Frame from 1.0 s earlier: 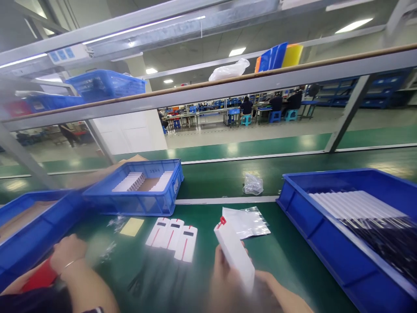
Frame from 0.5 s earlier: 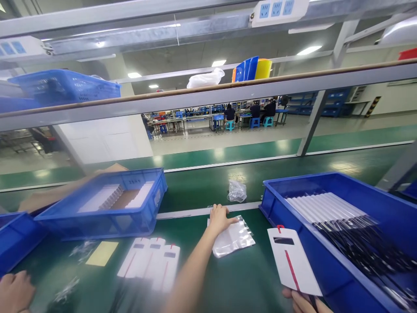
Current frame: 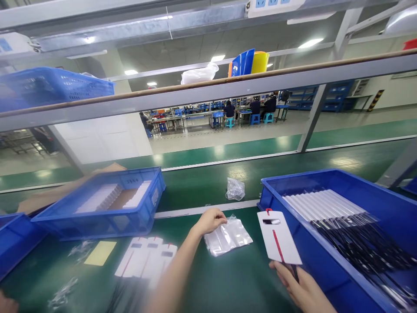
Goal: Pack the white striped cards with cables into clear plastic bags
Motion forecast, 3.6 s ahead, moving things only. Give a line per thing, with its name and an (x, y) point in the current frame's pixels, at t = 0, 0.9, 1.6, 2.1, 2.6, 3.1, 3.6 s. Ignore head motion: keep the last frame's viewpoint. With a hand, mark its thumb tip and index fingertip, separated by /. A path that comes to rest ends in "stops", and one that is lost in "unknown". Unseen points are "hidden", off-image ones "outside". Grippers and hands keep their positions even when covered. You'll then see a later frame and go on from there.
white red-striped card with black cable: (279, 237) (245, 210) (224, 232) (226, 235) (226, 236) (224, 239) (220, 240)
clear plastic bag: (227, 235) (199, 245) (187, 303) outside outside outside outside
left hand: (227, 221)/(227, 224) (187, 223)/(190, 234) (197, 276)/(194, 296) (199, 283)/(198, 305) (195, 282)/(196, 304) (193, 282)/(196, 304) (200, 290)/(203, 310)
right hand: (269, 253)/(274, 269) (239, 225)/(243, 229) (217, 273)/(218, 277) (218, 276)/(225, 287) (217, 282)/(223, 289) (217, 283)/(226, 298) (214, 283)/(219, 290)

